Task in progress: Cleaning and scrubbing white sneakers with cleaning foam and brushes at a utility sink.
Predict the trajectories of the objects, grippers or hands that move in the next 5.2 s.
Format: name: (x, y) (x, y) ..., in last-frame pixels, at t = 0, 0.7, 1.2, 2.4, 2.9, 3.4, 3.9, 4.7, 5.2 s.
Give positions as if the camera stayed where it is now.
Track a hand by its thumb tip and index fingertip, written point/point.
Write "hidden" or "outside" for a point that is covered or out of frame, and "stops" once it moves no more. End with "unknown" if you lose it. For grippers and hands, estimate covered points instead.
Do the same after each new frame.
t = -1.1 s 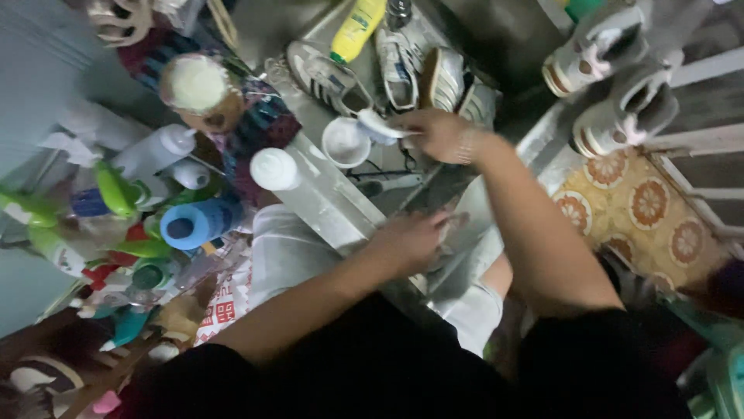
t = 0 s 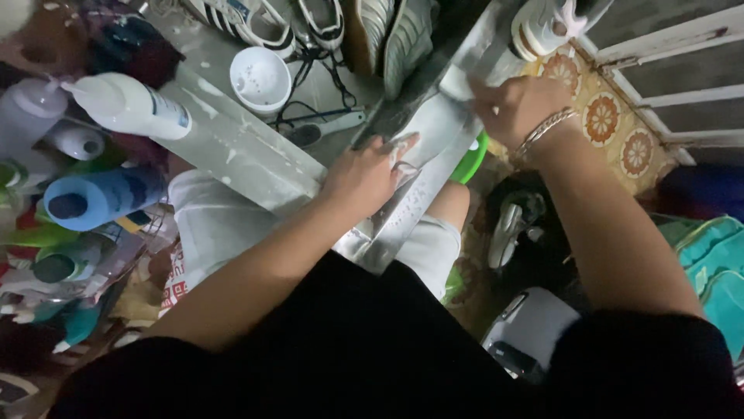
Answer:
white scrub brush: (463, 88) (429, 130) (414, 151) (455, 121) (444, 134) (440, 134) (420, 147) (423, 154) (389, 173)
white shoe insole: (428, 134) (421, 133) (424, 137) (413, 143) (410, 143) (409, 140) (410, 138) (409, 139) (407, 133)
left hand: (398, 172)/(416, 132) (404, 171)/(410, 143) (403, 170)/(389, 133) (399, 173)/(396, 123) (392, 187)/(404, 127) (391, 200)/(405, 126) (392, 202)/(402, 127) (391, 200)/(398, 121) (390, 197)/(397, 118)
right hand: (451, 119)/(460, 77) (471, 152)/(456, 135) (459, 173)/(454, 154) (461, 174)/(453, 141) (432, 190)/(417, 165) (445, 166)/(454, 143) (428, 170)/(425, 136) (439, 176)/(438, 140) (418, 194)/(411, 172)

